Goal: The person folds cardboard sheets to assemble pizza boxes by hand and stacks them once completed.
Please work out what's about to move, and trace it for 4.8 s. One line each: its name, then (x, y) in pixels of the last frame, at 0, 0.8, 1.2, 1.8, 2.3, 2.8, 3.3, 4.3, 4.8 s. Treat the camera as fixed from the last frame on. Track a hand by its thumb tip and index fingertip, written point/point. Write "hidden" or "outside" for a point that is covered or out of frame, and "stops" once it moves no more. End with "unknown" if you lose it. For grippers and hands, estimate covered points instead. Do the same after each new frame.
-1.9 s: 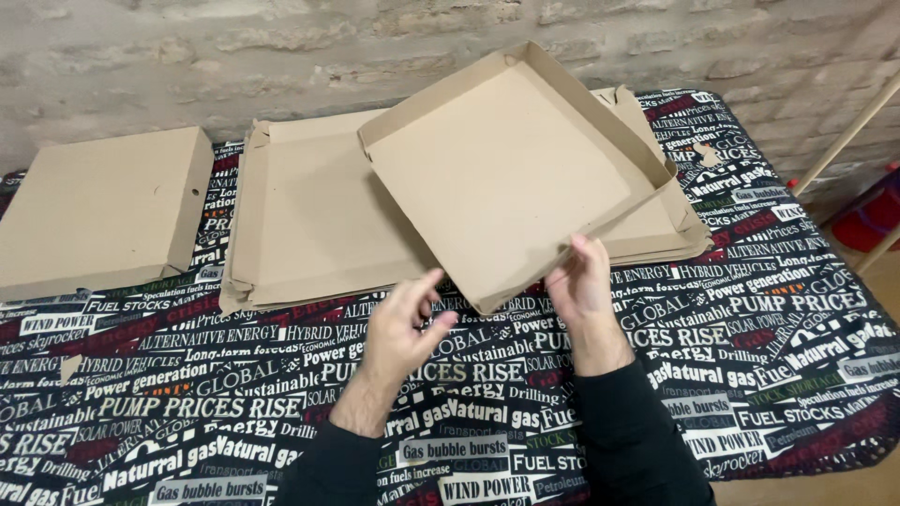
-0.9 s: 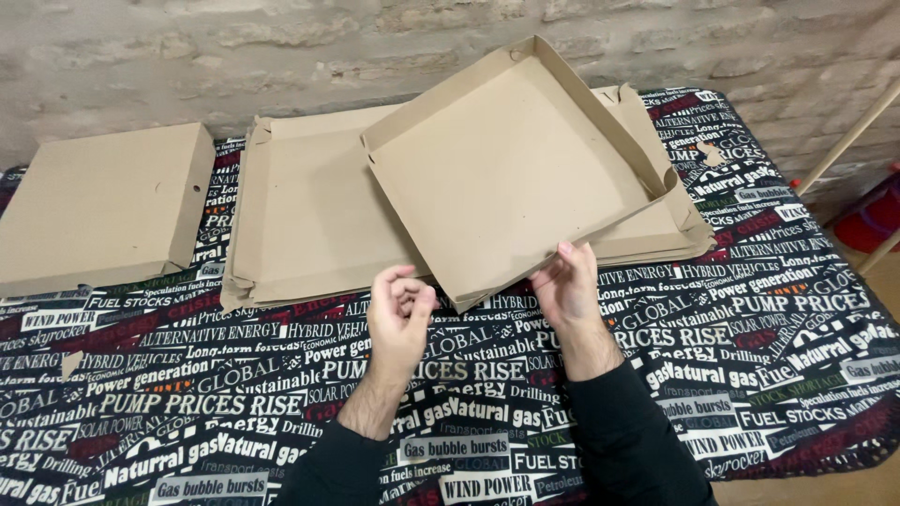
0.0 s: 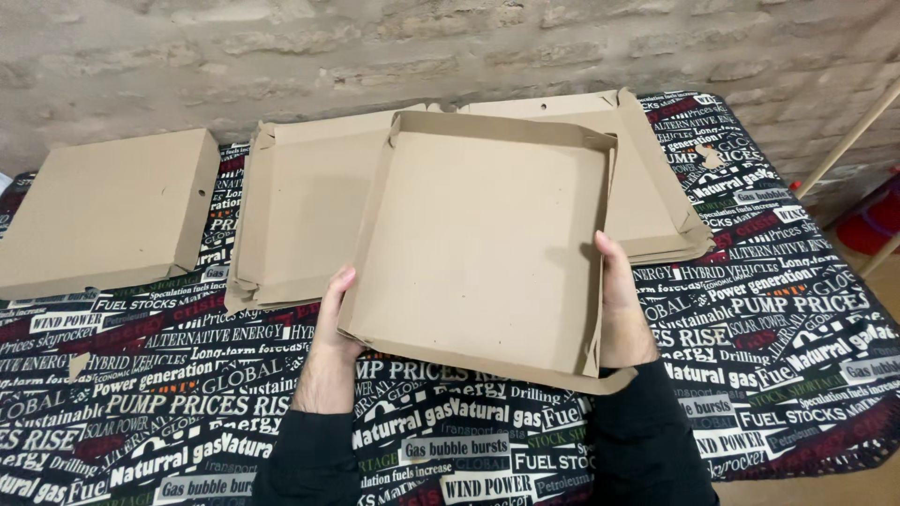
brown cardboard pizza box base: (481, 249) (526, 183) (523, 173) (462, 196) (380, 238) (363, 235) (358, 236) stops
brown cardboard pizza box lid with holes: (636, 190) (636, 190) (636, 190) (636, 190) (636, 190) (636, 190) (561, 183) (607, 244) (678, 311)
left hand: (354, 268)/(361, 256) (476, 318)/(466, 308) (483, 323)/(462, 307) (503, 344)/(481, 338) (492, 332)/(472, 326) (472, 316)/(459, 314) (472, 316)/(458, 309) (485, 316)/(472, 290) (538, 323)/(525, 307)
right hand: (590, 230)/(570, 231) (583, 239)/(572, 227) (569, 258)/(570, 243) (554, 239)/(541, 224) (482, 271)/(485, 255) (531, 249)/(527, 245) (532, 272)/(539, 253) (622, 251)/(615, 246) (620, 290)/(621, 281)

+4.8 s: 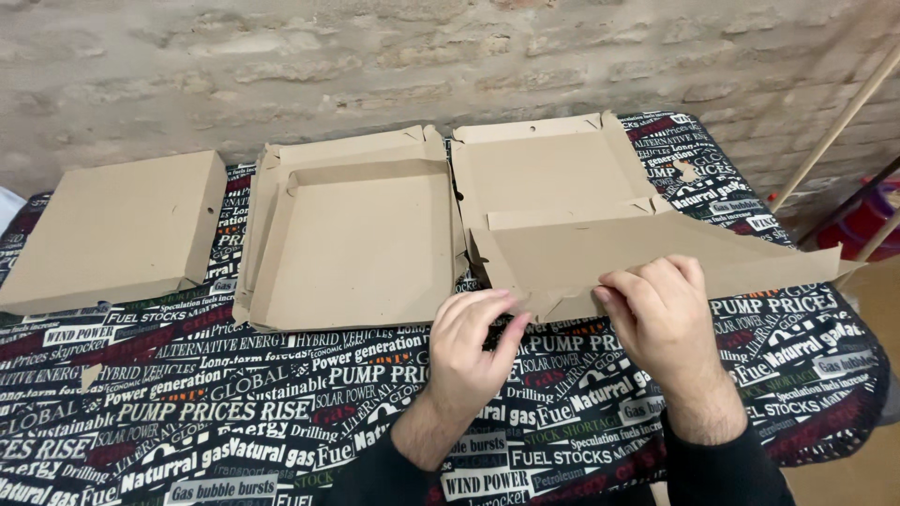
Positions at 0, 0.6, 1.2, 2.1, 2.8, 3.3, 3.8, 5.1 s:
brown cardboard pizza box lid with holes: (619, 256) (642, 254) (604, 236) (539, 165) (543, 169) (528, 179) (538, 157) (552, 184)
left hand: (530, 315)/(518, 300) (560, 324)/(547, 284) (415, 290)/(413, 270) (498, 317)/(490, 288) (479, 306)/(478, 303) (452, 294)/(427, 268) (403, 282)/(397, 262) (488, 324)/(487, 324)
right hand: (603, 284)/(603, 276) (600, 293)/(602, 293) (617, 285)/(616, 272) (589, 244)/(594, 240) (581, 250)/(587, 242) (582, 250)/(581, 239) (683, 236)/(614, 199) (591, 243)/(584, 239)

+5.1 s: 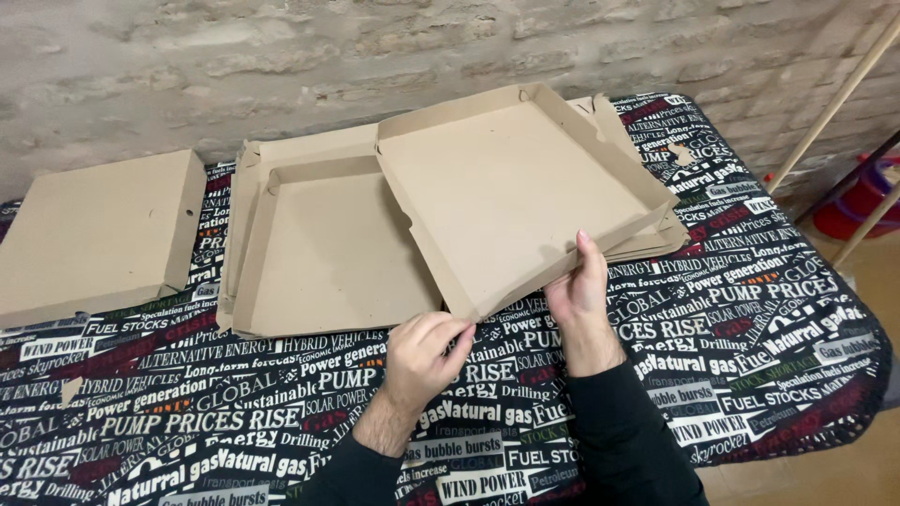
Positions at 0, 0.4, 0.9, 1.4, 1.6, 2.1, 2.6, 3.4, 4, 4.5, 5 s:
brown cardboard pizza box base: (342, 246) (342, 246) (342, 246) (342, 246) (342, 246) (342, 246) (342, 246) (342, 246) (342, 246) (296, 262) (282, 268)
brown cardboard pizza box lid with holes: (516, 194) (514, 200) (512, 189) (513, 180) (502, 182) (496, 202) (493, 231) (522, 211) (611, 150) (533, 115) (413, 109)
left hand: (474, 326)/(473, 326) (470, 325)/(472, 329) (470, 322)/(473, 321) (430, 305)/(412, 278) (423, 299)/(403, 273) (361, 295)/(355, 270) (347, 289)/(349, 262) (281, 284)/(295, 279) (280, 344)/(245, 324) (289, 345)/(259, 340) (289, 345)/(261, 340)
right hand: (581, 235)/(574, 231) (584, 231)/(575, 228) (565, 248)/(568, 237) (571, 246)/(569, 228) (564, 248)/(559, 223) (655, 226)/(616, 209) (629, 236)/(619, 236) (629, 225)/(618, 221) (667, 225)/(658, 229) (578, 133)/(582, 119) (434, 137)/(456, 127)

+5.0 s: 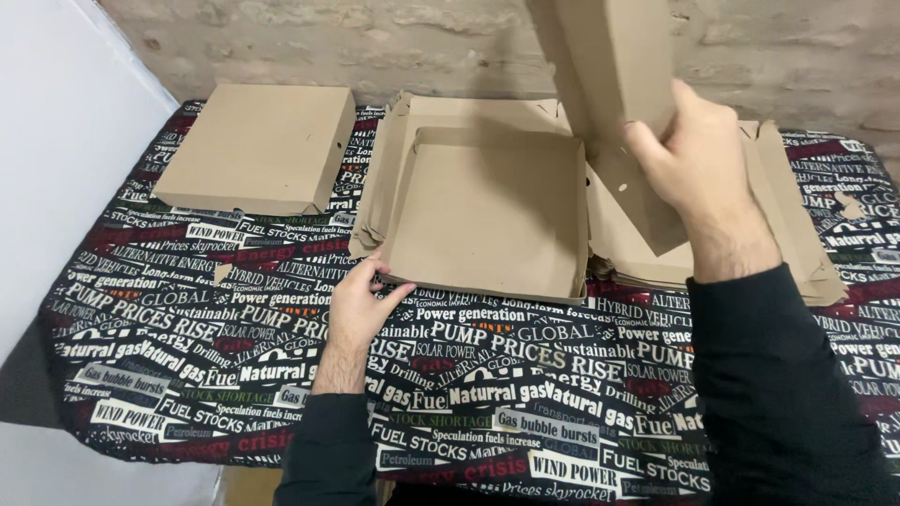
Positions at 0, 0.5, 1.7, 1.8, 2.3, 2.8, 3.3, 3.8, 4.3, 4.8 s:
brown cardboard pizza box lid with holes: (619, 91) (473, 125) (490, 210) (489, 209) (485, 199) (482, 194) (256, 114) (221, 143) (229, 124) (226, 128)
left hand: (412, 289)/(388, 277) (412, 291)/(388, 276) (401, 275)/(370, 249) (398, 274)/(375, 260) (380, 269)/(367, 252) (448, 281)/(422, 266) (224, 185)/(225, 198) (211, 185)/(154, 215) (249, 190)/(220, 196) (262, 183)/(252, 202)
right hand: (634, 124)/(656, 119) (498, 163)/(513, 137) (529, 285)/(548, 266) (555, 287)/(577, 269) (566, 291)/(556, 290) (562, 301)/(544, 286) (538, 327)/(518, 312) (526, 333)/(510, 330) (522, 353)/(507, 341) (513, 356)/(498, 345)

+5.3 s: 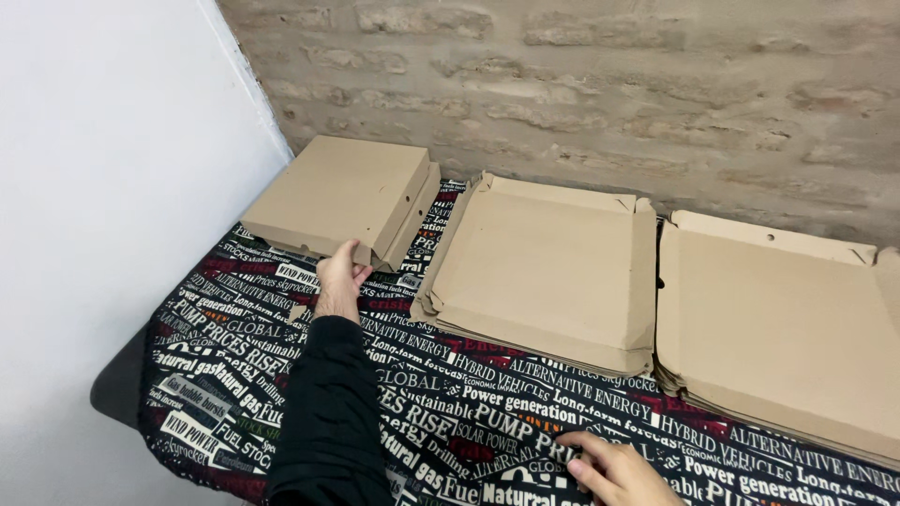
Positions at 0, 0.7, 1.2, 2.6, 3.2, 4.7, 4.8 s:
brown cardboard pizza box base sheet: (546, 270) (546, 270) (546, 270) (544, 266) (565, 260) (572, 255) (575, 254)
flat brown cardboard sheet: hidden hidden hidden hidden (613, 351) (605, 321) (595, 315)
left hand: (358, 243)/(347, 252) (357, 229)/(356, 244) (367, 233)/(331, 249) (567, 359)/(562, 341) (586, 328)/(589, 321) (565, 263)/(571, 264) (557, 262)/(566, 262)
right hand: (569, 462)/(555, 444) (563, 466)/(552, 443) (561, 467)/(552, 446) (554, 477)/(551, 450) (647, 418)/(632, 412) (625, 378)/(617, 360) (608, 359)/(603, 341)

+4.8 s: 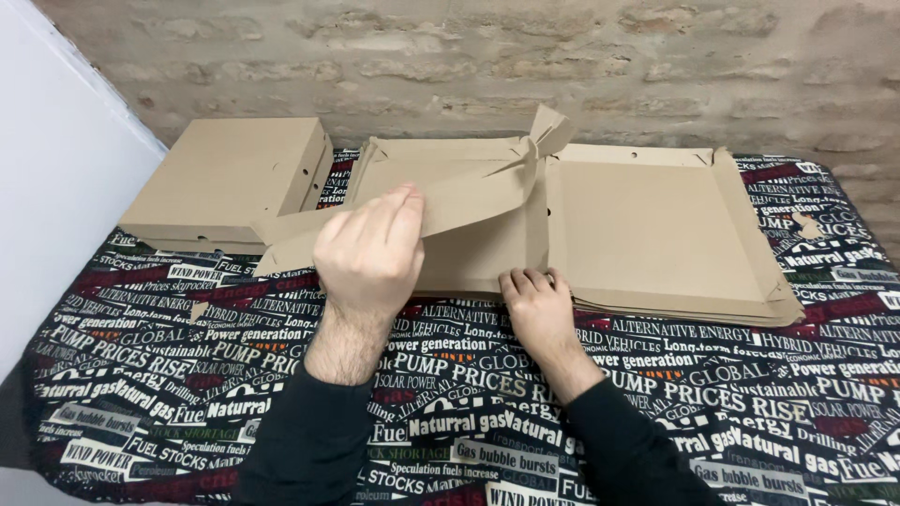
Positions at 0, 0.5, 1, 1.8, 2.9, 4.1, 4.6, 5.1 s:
brown cardboard pizza box base sheet: (429, 191) (503, 250) (559, 250) (586, 245) (552, 238) (540, 250) (535, 260) (548, 308)
flat brown cardboard sheet: (464, 246) (446, 209) stops
left hand: (409, 200)/(419, 199) (496, 307)/(500, 306) (538, 366)/(531, 328) (553, 358)/(550, 358) (456, 285)/(458, 275) (462, 283)/(461, 268) (426, 274)/(429, 263) (430, 277)/(440, 274)
right hand: (509, 291)/(502, 276) (680, 241)/(619, 230) (661, 274)/(632, 272) (672, 281)/(656, 277) (731, 295)/(656, 260) (621, 297)/(618, 300) (743, 294)/(656, 269) (668, 286)/(646, 280)

